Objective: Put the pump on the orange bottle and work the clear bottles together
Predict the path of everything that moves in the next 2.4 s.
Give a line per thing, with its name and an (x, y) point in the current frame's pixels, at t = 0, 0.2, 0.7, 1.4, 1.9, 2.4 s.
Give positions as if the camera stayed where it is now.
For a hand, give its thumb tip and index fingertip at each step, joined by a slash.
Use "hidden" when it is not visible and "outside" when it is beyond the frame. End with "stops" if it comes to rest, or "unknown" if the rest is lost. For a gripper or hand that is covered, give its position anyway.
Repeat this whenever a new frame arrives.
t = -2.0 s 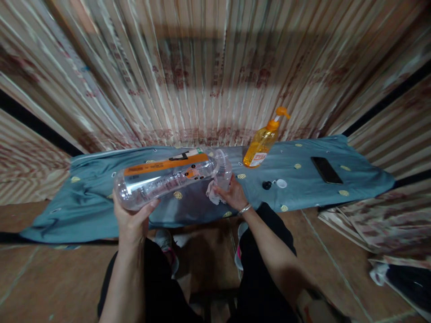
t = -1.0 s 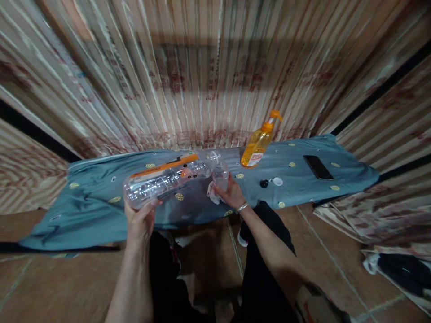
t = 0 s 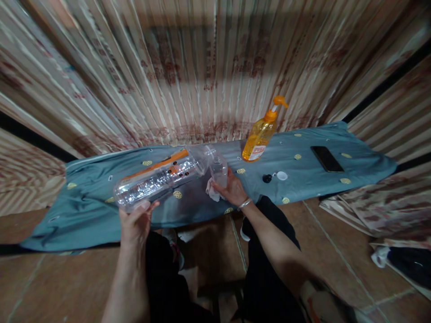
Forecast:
left hand: (152, 201)/(139, 193) (152, 200)/(138, 190) (153, 200)/(136, 184) (150, 201)/(137, 188) (148, 201)/(140, 190) (151, 201)/(139, 193)

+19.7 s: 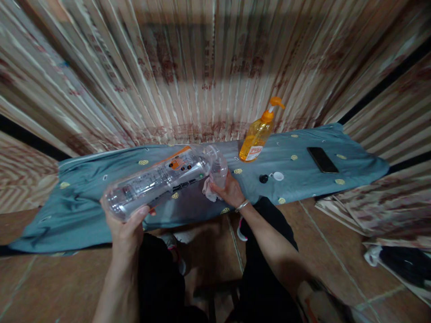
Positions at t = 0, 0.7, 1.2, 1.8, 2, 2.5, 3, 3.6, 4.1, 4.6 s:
large clear bottle with orange and silver label: (160, 182) (170, 188) (171, 187) (162, 185) (165, 185) (168, 189) (163, 189) (163, 185) (159, 185) (157, 183)
left hand: (153, 205)/(126, 184) (154, 205)/(136, 181) (146, 201)/(151, 189) (138, 204)/(145, 193) (141, 203)/(148, 194) (146, 202)/(150, 195) (136, 204)/(137, 190) (146, 213)/(124, 187) (144, 209)/(132, 197) (139, 206)/(128, 199)

